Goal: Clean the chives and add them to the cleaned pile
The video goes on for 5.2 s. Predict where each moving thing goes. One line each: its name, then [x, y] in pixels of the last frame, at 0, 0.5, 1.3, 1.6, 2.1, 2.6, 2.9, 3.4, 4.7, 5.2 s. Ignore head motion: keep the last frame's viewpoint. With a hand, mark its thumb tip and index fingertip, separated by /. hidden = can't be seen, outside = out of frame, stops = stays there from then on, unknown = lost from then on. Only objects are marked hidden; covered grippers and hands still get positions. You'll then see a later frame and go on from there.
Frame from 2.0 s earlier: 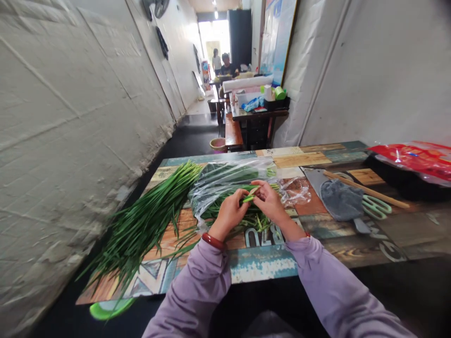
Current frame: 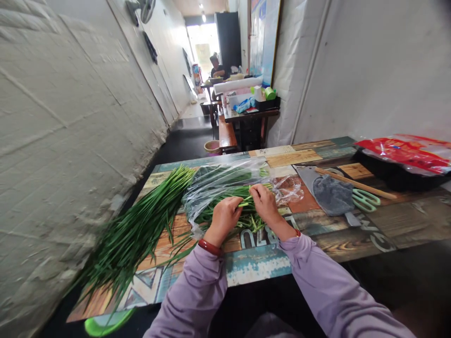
bunch of green chives: [233, 208] [229, 202] [217, 200] [225, 203] [232, 203] [222, 199] [219, 201] [230, 203] [228, 204] [223, 199]
left hand: [239, 205]/[243, 202] [237, 197]/[238, 200] [222, 189]/[222, 191] [232, 196]/[231, 189] [238, 199]/[242, 196] [228, 194]/[233, 190] [224, 193]/[229, 189] [239, 196]/[240, 196] [232, 199]/[233, 199] [230, 194]/[230, 199]
right hand: [253, 188]/[251, 191] [254, 191]/[248, 188] [270, 179]/[265, 176] [269, 179]/[263, 177] [271, 207]/[270, 203] [264, 184]/[262, 187] [259, 173]/[258, 177] [250, 184]/[249, 179] [242, 194]/[243, 199] [239, 208]/[239, 212]

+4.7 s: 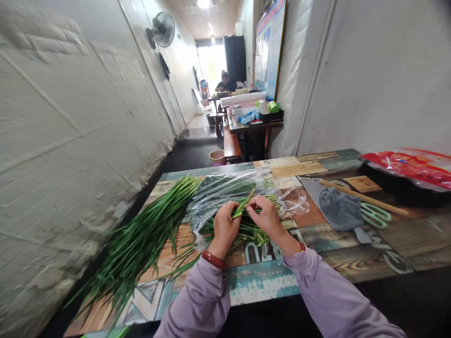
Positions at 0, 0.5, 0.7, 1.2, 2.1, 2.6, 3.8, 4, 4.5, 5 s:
left hand: [238, 210]/[239, 210] [236, 205]/[235, 210] [237, 204]/[236, 209] [240, 208]/[241, 210] [238, 205]/[238, 209] [242, 207]/[243, 211] [243, 206]/[248, 206] [248, 209]/[249, 215] [246, 210]/[245, 215] [245, 214]/[246, 213]
right hand: [248, 205]/[249, 211] [246, 220]/[245, 224] [250, 218]/[250, 222] [248, 206]/[253, 208] [253, 207]/[256, 214] [255, 201]/[254, 201] [254, 199]/[252, 201] [254, 200]/[252, 201] [255, 208]/[253, 199] [251, 207]/[247, 208]

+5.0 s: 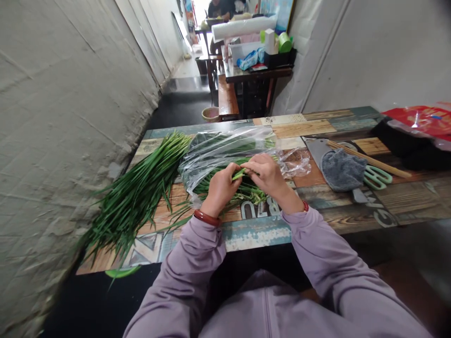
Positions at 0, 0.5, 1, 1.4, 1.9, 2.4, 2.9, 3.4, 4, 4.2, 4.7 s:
bunch of green chives: [233, 178] [236, 177] [223, 171] [232, 175] [231, 174] [234, 176] [225, 174] [228, 172] [226, 172] [230, 175] [231, 174]
left hand: [239, 175]/[240, 174] [241, 175]/[240, 174] [232, 165]/[233, 169] [239, 171]/[239, 172] [241, 170]/[240, 177] [240, 174]/[242, 176] [234, 166]/[235, 172] [237, 167]/[237, 172] [238, 167]/[242, 168] [240, 170]/[246, 167] [240, 168]/[238, 153]
right hand: [247, 168]/[242, 169] [253, 160]/[250, 163] [246, 178]/[241, 178] [248, 161]/[248, 164] [247, 163]/[244, 161] [251, 165]/[248, 153] [250, 164]/[247, 164] [245, 164]/[245, 167] [249, 163]/[246, 162] [246, 167]/[241, 166] [246, 168]/[241, 165]

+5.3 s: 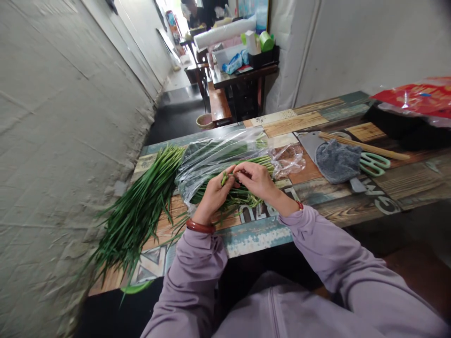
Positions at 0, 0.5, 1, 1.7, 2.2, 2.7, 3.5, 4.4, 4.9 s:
bunch of green chives: [223, 181] [227, 186] [225, 184] [222, 183] [226, 188] [215, 190] [155, 202] [159, 217] [104, 225]
left hand: [236, 177]/[239, 170] [241, 187]/[243, 176] [236, 184]/[240, 169] [232, 178]/[237, 183] [241, 185]/[241, 171] unknown
right hand: [236, 174]/[233, 177] [237, 181]/[232, 183] [234, 181]/[231, 183] [239, 169]/[238, 171] [237, 172]/[236, 175] [241, 166]/[236, 159] [215, 198]/[215, 158] [234, 249]/[243, 242] [280, 198]/[281, 202]

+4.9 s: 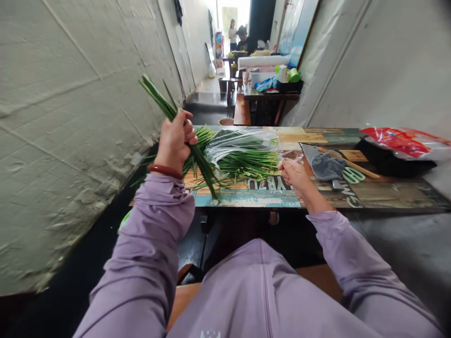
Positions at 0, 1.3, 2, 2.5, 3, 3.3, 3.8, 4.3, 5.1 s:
bunch of green chives: [187, 139] [216, 168] [182, 152] hidden hidden hidden hidden hidden hidden
left hand: [186, 106]/[189, 119] [226, 168]/[225, 168] [205, 151]/[193, 137] [202, 152]/[188, 136] [204, 156]/[192, 137] [201, 154]/[189, 137] [201, 153]/[189, 134] [236, 164]/[240, 153] [243, 172]/[245, 166]
right hand: [281, 162]/[280, 170] [257, 175]/[254, 176] [254, 185]/[251, 186] [254, 184]/[252, 187] [255, 186]/[253, 189] [254, 185]/[253, 188] [254, 185]/[252, 187] [255, 184]/[252, 185] [269, 173]/[265, 171]

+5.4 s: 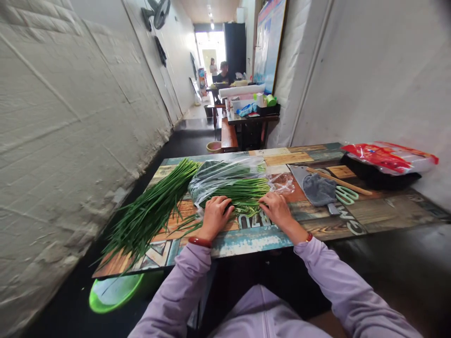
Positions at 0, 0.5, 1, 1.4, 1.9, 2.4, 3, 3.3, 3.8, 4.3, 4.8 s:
bunch of green chives: hidden [231, 182] [235, 187] [239, 189] [235, 190] [234, 192] [234, 191] [236, 190] [233, 192] [227, 185] [232, 188]
left hand: [233, 207]/[234, 201] [235, 179]/[239, 177] [243, 187]/[243, 191] [244, 190]/[243, 192] [240, 189]/[239, 192] [241, 192]/[241, 189] [238, 193]/[242, 190] [242, 190]/[244, 185] [239, 191]/[239, 194] [231, 184]/[232, 187] [240, 187]/[242, 187]
right hand: [261, 206]/[260, 204] [253, 176]/[251, 179] [256, 176]/[252, 177] [247, 187]/[249, 174] [265, 180]/[264, 171] [244, 189]/[244, 187] [249, 183]/[249, 180] [248, 184]/[248, 184] [259, 179]/[257, 181] [257, 187]/[258, 191] [249, 191]/[248, 192]

